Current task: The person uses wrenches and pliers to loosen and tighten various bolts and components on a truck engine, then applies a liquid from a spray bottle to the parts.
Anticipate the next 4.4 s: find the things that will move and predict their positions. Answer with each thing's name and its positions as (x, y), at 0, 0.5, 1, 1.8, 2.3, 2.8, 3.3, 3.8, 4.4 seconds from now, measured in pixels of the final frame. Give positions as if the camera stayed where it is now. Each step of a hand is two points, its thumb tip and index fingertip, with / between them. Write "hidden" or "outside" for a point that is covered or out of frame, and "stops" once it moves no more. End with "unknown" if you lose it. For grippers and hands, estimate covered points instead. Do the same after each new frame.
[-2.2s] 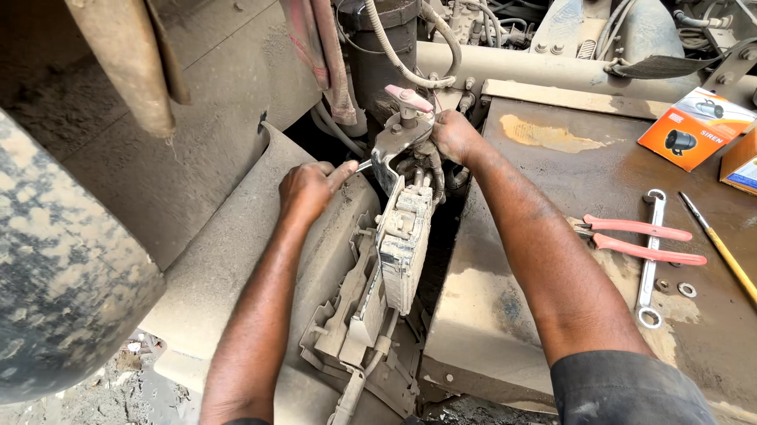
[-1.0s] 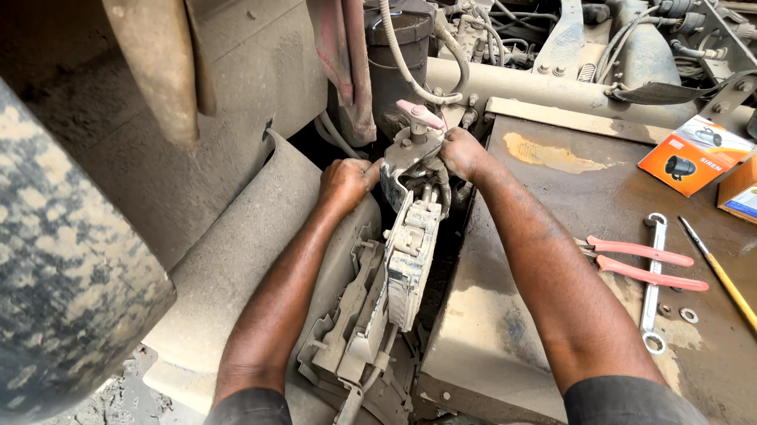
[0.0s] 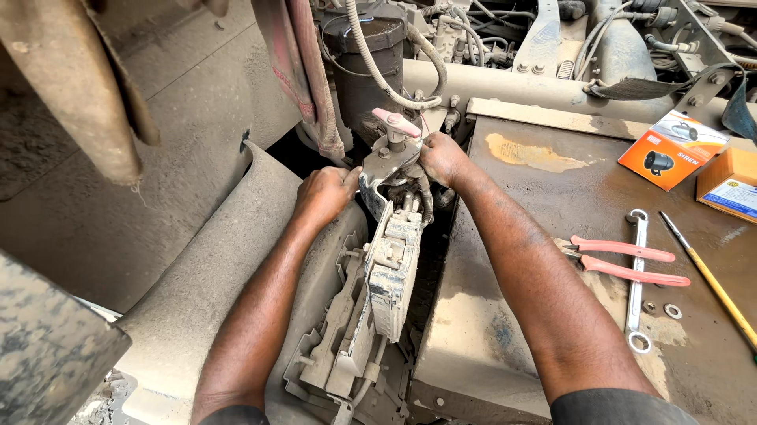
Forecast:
silver open-ended wrench: hidden hidden (345, 186) hidden hidden hidden hidden hidden (359, 169)
left hand: (360, 169)/(350, 193) (365, 173)/(359, 184) (334, 197)/(331, 196) (363, 177)/(355, 188) (362, 186)/(356, 192) (360, 186)/(353, 196) (361, 183)/(365, 179) (367, 184)/(369, 175) (356, 150)/(346, 159)

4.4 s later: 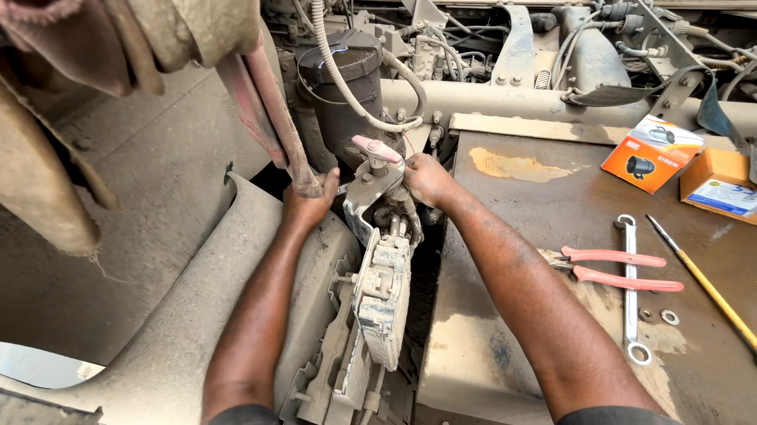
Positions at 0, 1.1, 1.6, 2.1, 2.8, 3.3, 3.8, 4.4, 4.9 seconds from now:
silver open-ended wrench: (341, 190) (370, 391) (490, 283) (519, 278) stops
left hand: (336, 172)/(328, 181) (364, 401)/(354, 380) (469, 307)/(476, 291) (405, 308)/(362, 275) (391, 284)/(350, 236) (384, 280)/(346, 231) (388, 293)/(356, 244) (418, 269)/(416, 227) (429, 231)/(423, 216)
right hand: (404, 177)/(404, 173) (399, 167)/(398, 164) (476, 197)/(470, 186) (415, 156)/(412, 155) (406, 151)/(397, 147) (409, 159)/(405, 156) (408, 158)/(403, 152) (415, 157)/(404, 151) (420, 156)/(407, 149)

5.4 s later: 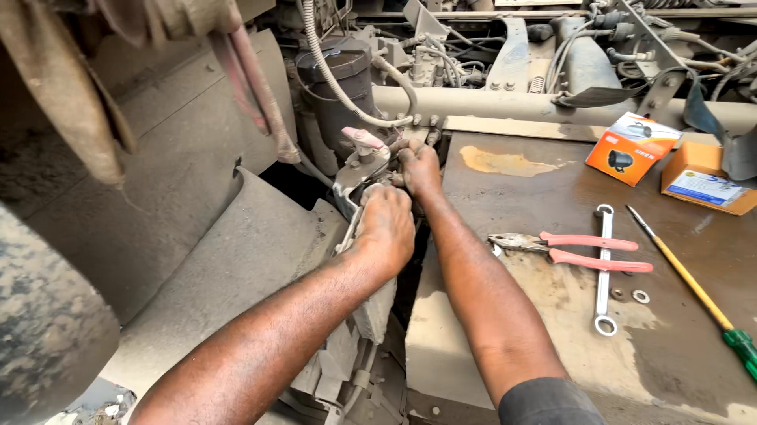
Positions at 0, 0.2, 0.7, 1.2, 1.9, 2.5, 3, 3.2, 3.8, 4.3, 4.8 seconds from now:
long silver ring wrench: (604, 269) (604, 269) (604, 269) (604, 269) (596, 269) outside (602, 174) (376, 234) (402, 198) (279, 241) (252, 234)
left hand: (404, 229)/(395, 213) (397, 226)/(397, 201) (365, 174)/(361, 169) (349, 186)/(355, 177) (358, 190)/(365, 188) (350, 189)/(355, 188) (302, 204)/(306, 199) (271, 214)/(276, 209) (257, 223)/(260, 216) (340, 259)/(325, 224) (254, 245)/(253, 248)
right hand: (401, 150)/(391, 150) (407, 150)/(397, 149) (392, 154)/(384, 151) (533, 211)/(533, 198) (571, 318)/(604, 303) (731, 327)/(732, 325) (537, 264)/(525, 249) (432, 239)/(437, 232) (443, 231)/(450, 228) (355, 305)/(369, 270) (383, 186)/(388, 172)

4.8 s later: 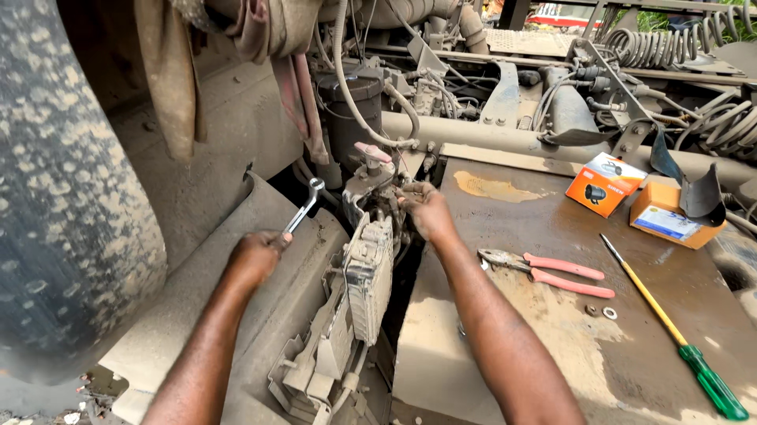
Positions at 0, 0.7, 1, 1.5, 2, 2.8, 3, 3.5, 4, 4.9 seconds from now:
long silver ring wrench: (292, 224) (320, 217) (311, 214) (299, 207) (301, 211) (306, 213) (310, 210) (315, 205) (313, 205) (279, 222)
left hand: (289, 236)/(284, 241) (318, 223)/(314, 222) (328, 217)/(321, 215) (328, 212)/(320, 211) (336, 214)/(328, 213) (345, 218)/(339, 213) (350, 218)/(343, 213) (350, 216)/(343, 210) (348, 213)/(342, 211) (304, 204)/(309, 218)
right hand: (401, 200)/(406, 189) (402, 205)/(401, 200) (401, 205)/(401, 198) (396, 207)/(387, 184) (392, 208)/(378, 175) (408, 198)/(386, 182) (407, 188)/(408, 194) (401, 192)/(388, 189) (396, 190)/(384, 190) (397, 189)/(379, 181)

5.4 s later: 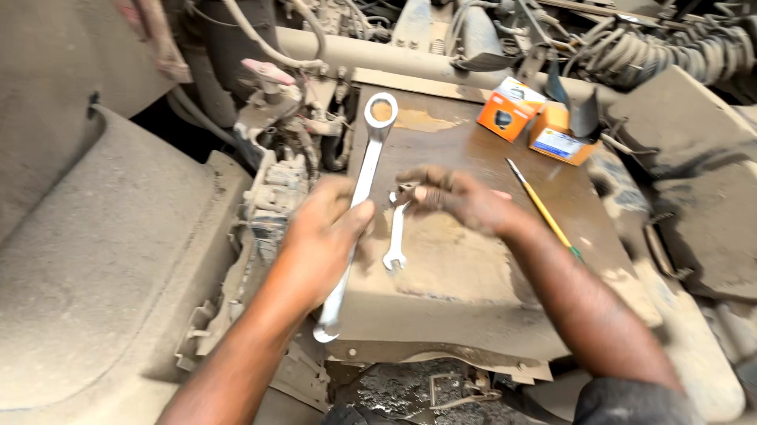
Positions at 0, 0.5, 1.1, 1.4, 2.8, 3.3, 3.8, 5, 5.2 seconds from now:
silver open-ended wrench: (396, 233) (402, 246) (394, 194) (397, 191) hidden hidden hidden (409, 229) (409, 229)
long silver ring wrench: (357, 213) (528, 196) (513, 213) stops
left hand: (368, 206)/(367, 200) (430, 205)/(413, 207) (403, 227)/(396, 214) (402, 218)/(395, 212) unknown
right hand: (418, 187)/(401, 176) (543, 224)/(546, 213) (450, 208)/(453, 190) (448, 216)/(446, 204) outside outside outside (439, 269)/(432, 263) (442, 271)/(436, 264)

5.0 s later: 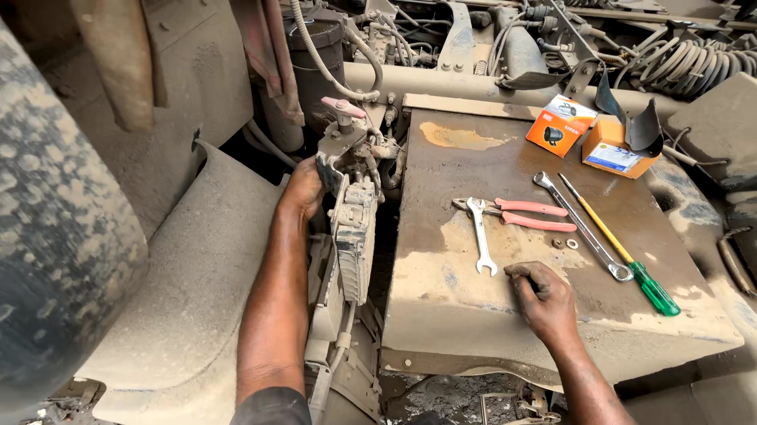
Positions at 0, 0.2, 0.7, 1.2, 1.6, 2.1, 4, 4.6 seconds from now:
left hand: (338, 156)/(344, 150) (360, 169)/(361, 157) (367, 170)/(361, 157) (365, 170)/(364, 161) (366, 165)/(362, 150) (375, 165)/(368, 149) (367, 158)/(358, 146) (369, 157)/(365, 149)

